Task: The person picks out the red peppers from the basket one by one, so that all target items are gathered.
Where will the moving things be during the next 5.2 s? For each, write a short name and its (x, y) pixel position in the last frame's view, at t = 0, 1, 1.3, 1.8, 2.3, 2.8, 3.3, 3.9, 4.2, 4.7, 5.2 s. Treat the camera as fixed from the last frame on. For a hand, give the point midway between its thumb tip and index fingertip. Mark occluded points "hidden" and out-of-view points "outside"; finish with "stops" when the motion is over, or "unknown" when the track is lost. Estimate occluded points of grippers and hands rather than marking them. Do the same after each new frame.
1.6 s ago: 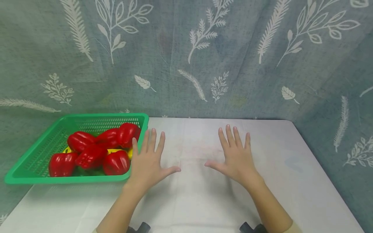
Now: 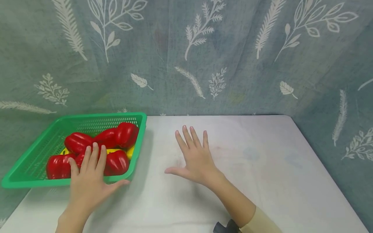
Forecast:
green plastic basket: (82, 150) (82, 150) (82, 150) (82, 150) (82, 149) (83, 151) (85, 153) (91, 153) (96, 152) (103, 152) (110, 152)
red bell pepper: (85, 157) (85, 157) (85, 157) (85, 157) (85, 157) (92, 158) (95, 159) (102, 159) (107, 160) (113, 159) (120, 160)
red bell pepper: (126, 135) (126, 135) (126, 135) (126, 135) (126, 135) (128, 135) (132, 135) (136, 135) (141, 135) (147, 135) (153, 135)
red bell pepper: (116, 163) (116, 163) (116, 163) (116, 163) (116, 163) (118, 163) (122, 163) (128, 163) (133, 164) (139, 163) (146, 164)
left hand: (111, 163) (45, 166) (30, 163) (19, 168) (14, 171) (19, 174) (20, 176) (27, 179) (33, 180) (42, 176) (50, 174)
right hand: (165, 150) (129, 159) (118, 160) (117, 154) (121, 155) (125, 155) (131, 154) (137, 155) (142, 154) (149, 154) (155, 155)

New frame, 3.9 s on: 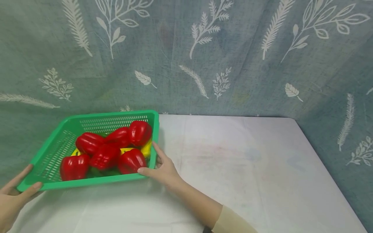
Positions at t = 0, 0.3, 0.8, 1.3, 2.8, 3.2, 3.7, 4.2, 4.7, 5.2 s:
green plastic basket: (94, 150) (99, 149) (106, 149) (113, 150) (149, 147) (157, 146) (169, 145) (183, 144) (195, 146) (199, 151)
red bell pepper: (105, 157) (111, 157) (117, 157) (124, 157) (153, 154) (161, 154) (173, 153) (185, 152) (196, 154) (200, 159)
red bell pepper: (140, 133) (145, 133) (150, 133) (156, 134) (182, 133) (190, 133) (200, 132) (212, 133) (223, 134) (227, 137)
red bell pepper: (132, 162) (137, 162) (143, 161) (150, 163) (177, 162) (184, 162) (194, 162) (206, 162) (218, 164) (223, 170)
left hand: (30, 173) (36, 174) (46, 171) (54, 169) (90, 165) (99, 162) (112, 159) (127, 157) (139, 159) (141, 161)
right hand: (140, 153) (145, 153) (151, 153) (158, 154) (190, 155) (198, 156) (210, 157) (223, 157) (236, 160) (241, 164)

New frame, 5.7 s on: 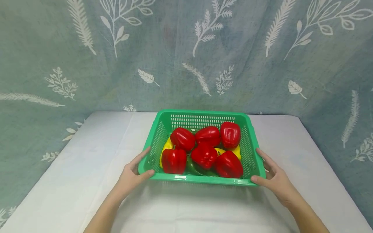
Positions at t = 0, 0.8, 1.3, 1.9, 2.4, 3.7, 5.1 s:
red bell pepper: (204, 155) (204, 155) (204, 155) (204, 155) (202, 155) (204, 151) (234, 136)
right hand: (246, 161) (253, 146) (226, 140) (198, 145) (192, 151) (198, 151) (229, 136)

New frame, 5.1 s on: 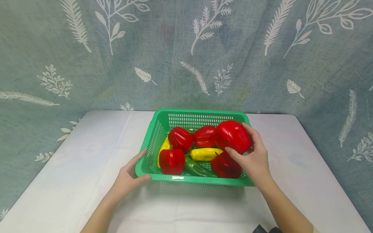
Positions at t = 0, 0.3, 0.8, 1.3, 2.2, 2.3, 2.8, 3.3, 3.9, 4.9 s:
red bell pepper: (233, 137) (244, 135) (264, 129) (275, 126) (266, 126) (265, 126) (260, 128) (259, 129) (258, 129) (260, 126)
right hand: (228, 136) (239, 134) (260, 128) (269, 125) (261, 126) (260, 126) (254, 129) (251, 129) (254, 130) (256, 123)

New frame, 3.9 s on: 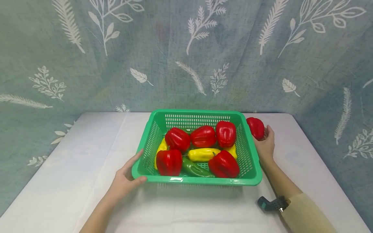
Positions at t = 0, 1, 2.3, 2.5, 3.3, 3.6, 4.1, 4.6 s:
red bell pepper: (226, 134) (226, 134) (226, 134) (226, 134) (226, 132) (226, 129) (229, 126) (243, 120)
right hand: (251, 130) (253, 122) (217, 130) (218, 131) (218, 131) (219, 128) (223, 125) (238, 120)

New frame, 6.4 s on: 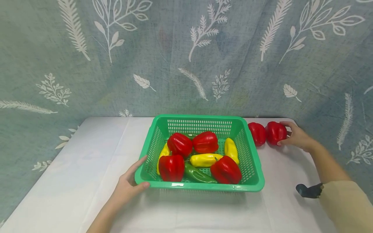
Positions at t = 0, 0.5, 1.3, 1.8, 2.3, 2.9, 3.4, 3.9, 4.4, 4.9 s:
red bell pepper: (226, 170) (226, 170) (226, 170) (226, 170) (226, 170) (226, 170) (225, 170) (219, 166) stops
right hand: (271, 133) (270, 133) (268, 128) (258, 129) (240, 138) (219, 157) (218, 170) (212, 165) stops

